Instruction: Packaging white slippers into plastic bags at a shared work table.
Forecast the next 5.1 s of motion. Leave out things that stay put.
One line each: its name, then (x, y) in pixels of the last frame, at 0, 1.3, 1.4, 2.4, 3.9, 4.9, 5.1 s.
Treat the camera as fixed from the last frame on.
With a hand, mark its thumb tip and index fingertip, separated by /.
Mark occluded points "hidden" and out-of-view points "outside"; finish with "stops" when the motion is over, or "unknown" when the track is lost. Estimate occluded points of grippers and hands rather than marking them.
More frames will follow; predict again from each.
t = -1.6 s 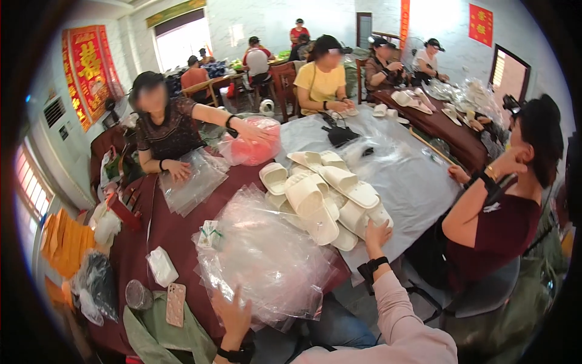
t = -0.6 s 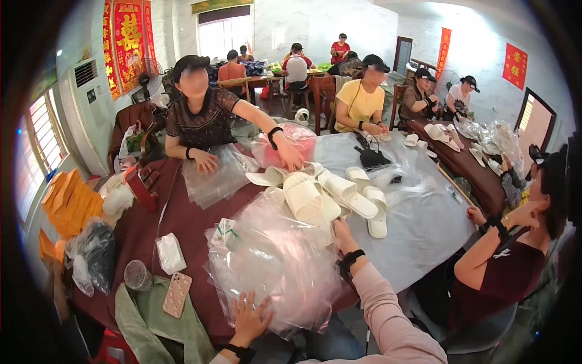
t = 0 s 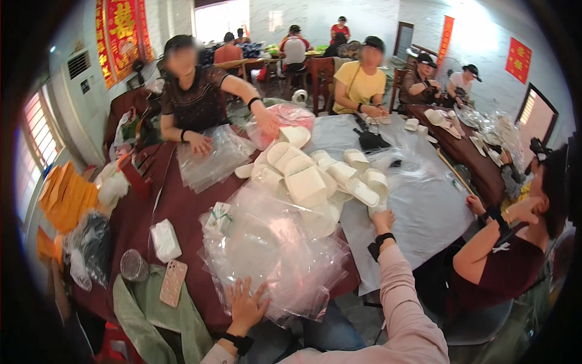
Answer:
pair of white slippers: (376, 188) (396, 198) (397, 200) (308, 256) (294, 268) (292, 271) (293, 294)
left hand: (268, 300)/(264, 285) (268, 301)/(263, 285) (268, 301)/(263, 284) (263, 301)/(258, 284) (268, 296)/(259, 279) (253, 298)/(245, 279) (244, 291)/(241, 272)
right hand: (376, 210)/(386, 210) (405, 221)/(409, 216) (405, 223)/(410, 218) (327, 261)/(332, 252) (308, 268)/(300, 256) (287, 270)/(283, 260) (288, 295)/(280, 281)

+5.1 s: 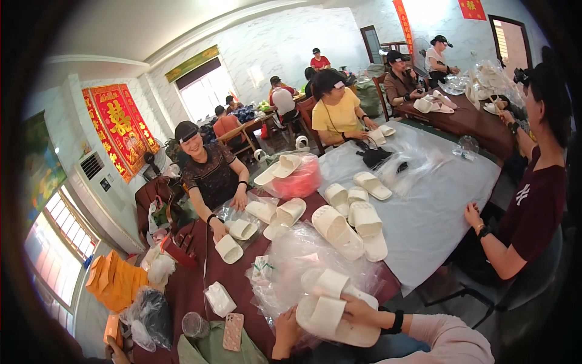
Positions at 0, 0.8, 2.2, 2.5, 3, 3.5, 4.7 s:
pair of white slippers: (336, 308) (333, 313) (312, 300) (328, 301) (335, 300) stops
clear plastic bag: (300, 282) (307, 284) (308, 282) (312, 282) (309, 284) (318, 284) (316, 286)
left hand: (303, 322)/(296, 307) (296, 308)/(294, 294) (293, 317)/(282, 304) (310, 321)/(300, 308) (310, 319)/(299, 307) (280, 285)/(263, 275) (281, 296)/(264, 289)
right hand: (339, 314)/(329, 303) (328, 327)/(326, 323) (308, 311)/(309, 303) (320, 310)/(319, 301) (323, 305)/(328, 307) (337, 296)/(337, 307) (328, 305)/(328, 304)

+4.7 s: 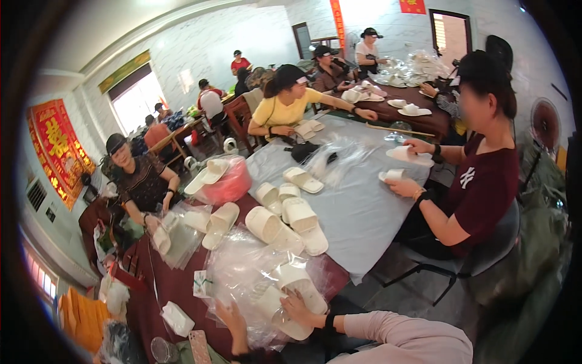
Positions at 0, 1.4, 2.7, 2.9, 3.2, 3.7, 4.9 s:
pair of white slippers: (291, 298) (269, 293) (264, 279) (266, 281) (269, 282) (278, 276) outside
clear plastic bag: (266, 287) (261, 286) (268, 286) (269, 288) (271, 287) (281, 284) outside
left hand: (233, 303)/(216, 298) (276, 316)/(265, 311) (276, 310)/(275, 310) (273, 305)/(277, 306) (291, 298)/(292, 299) outside outside
right hand: (282, 304)/(282, 303) (280, 318)/(269, 308) (295, 295)/(300, 277) (296, 299)/(297, 277) (297, 296)/(287, 271) (302, 273)/(300, 262) outside

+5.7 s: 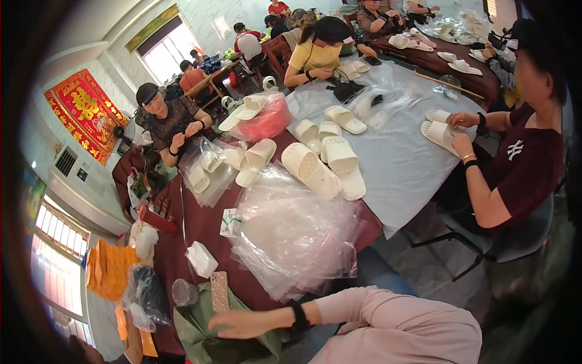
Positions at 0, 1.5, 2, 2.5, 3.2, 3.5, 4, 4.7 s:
pair of white slippers: (310, 169) (308, 167) (302, 171) (327, 159) (340, 255) (327, 277) (314, 277) (335, 288)
clear plastic bag: (296, 235) (296, 235) (296, 235) (296, 235) (285, 227) (292, 217) (284, 219) (294, 221)
left hand: (186, 337)/(174, 338) (310, 265)/(303, 255) (308, 270)/(302, 261) (309, 267)/(304, 258) (288, 245)/(289, 244) (273, 243)/(279, 243) (266, 244)/(273, 246) (294, 269)/(289, 260)
right hand: (221, 334)/(212, 328) (319, 182)/(327, 187) (319, 175)/(319, 171) (335, 157)/(333, 150) (378, 258)/(364, 240) (359, 287)/(338, 269) (351, 289)/(324, 272) (377, 292)/(352, 277)

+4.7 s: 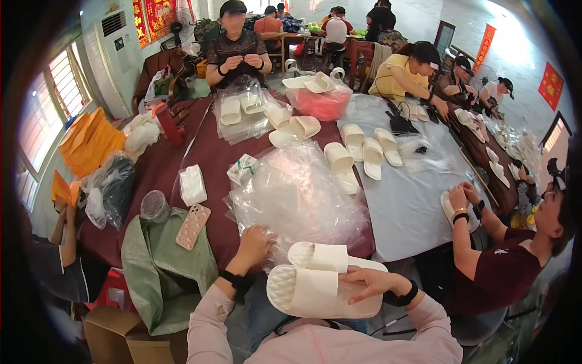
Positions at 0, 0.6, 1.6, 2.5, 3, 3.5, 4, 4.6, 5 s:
pair of white slippers: (326, 281) (315, 253) (328, 244) (328, 251) (327, 257) (327, 252) (328, 250) (328, 254) (321, 247)
left hand: (276, 244)/(276, 234) (271, 215)/(274, 214) (282, 216)/(289, 208) (298, 228)/(305, 209) (299, 243)/(302, 220) (295, 241)/(302, 223) (305, 253)/(315, 235) (312, 262)/(327, 248) (305, 263)/(316, 247)
right hand: (349, 303)/(333, 279) (327, 281)/(316, 249) (319, 263)/(321, 235) (318, 272)/(316, 256) (319, 275)/(318, 261) (314, 273)/(316, 259) (315, 273)/(316, 261) (315, 280)/(318, 265) (310, 270)/(317, 252)

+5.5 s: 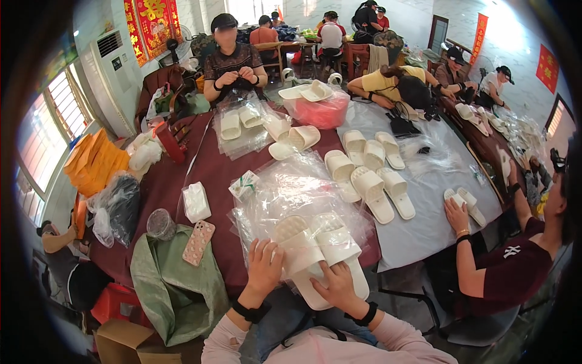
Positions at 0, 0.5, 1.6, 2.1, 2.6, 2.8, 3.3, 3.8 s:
pair of white slippers: (321, 258) (322, 261) (313, 242) (279, 298) (186, 312) (168, 301) (175, 300) (186, 302)
clear plastic bag: (300, 223) (305, 228) (307, 233) (278, 297) (174, 300) (160, 295) (170, 299) (182, 300)
left hand: (281, 255)/(283, 249) (271, 258)/(279, 242) (325, 306)/(339, 297) (293, 317)/(299, 313) (111, 297)/(115, 292) (111, 288)/(115, 285) (148, 318)/(150, 317) (160, 313)/(170, 319)
right hand: (314, 279)/(322, 261) (320, 284)/(328, 264) (309, 275)/(312, 258) (298, 322)/(279, 314) (315, 300)/(303, 290) (313, 300)/(301, 292) (279, 318)/(268, 310) (284, 320)/(274, 312)

